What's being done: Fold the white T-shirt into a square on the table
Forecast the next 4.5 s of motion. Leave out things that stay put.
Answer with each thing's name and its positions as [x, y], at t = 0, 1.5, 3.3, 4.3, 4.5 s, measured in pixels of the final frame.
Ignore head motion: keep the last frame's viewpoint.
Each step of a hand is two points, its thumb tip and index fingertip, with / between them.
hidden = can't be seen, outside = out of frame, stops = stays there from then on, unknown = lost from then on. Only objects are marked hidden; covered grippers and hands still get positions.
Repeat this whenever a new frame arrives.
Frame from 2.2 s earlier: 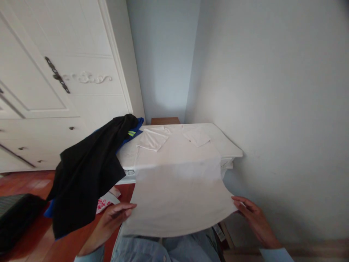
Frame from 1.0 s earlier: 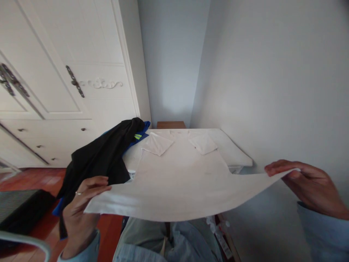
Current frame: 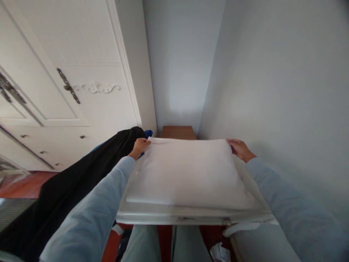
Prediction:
white T-shirt: [190, 171] [186, 173] stops
left hand: [150, 142]/[150, 145] [150, 155]/[149, 149] [173, 165]/[171, 155] [175, 167]/[171, 155] [175, 169]/[171, 155]
right hand: [223, 139]/[228, 143] [224, 149]/[225, 147] unknown

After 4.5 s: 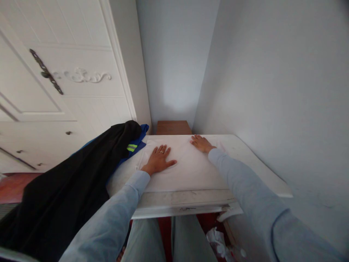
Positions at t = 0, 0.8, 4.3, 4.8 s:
white T-shirt: [187, 164] [187, 164] [252, 174] [244, 171]
left hand: [176, 161]/[170, 148] [176, 160]/[170, 148] [185, 131]/[181, 132] unknown
right hand: [190, 141]/[191, 138] [235, 177]/[232, 166] [298, 196]/[298, 201] [285, 213]/[289, 208]

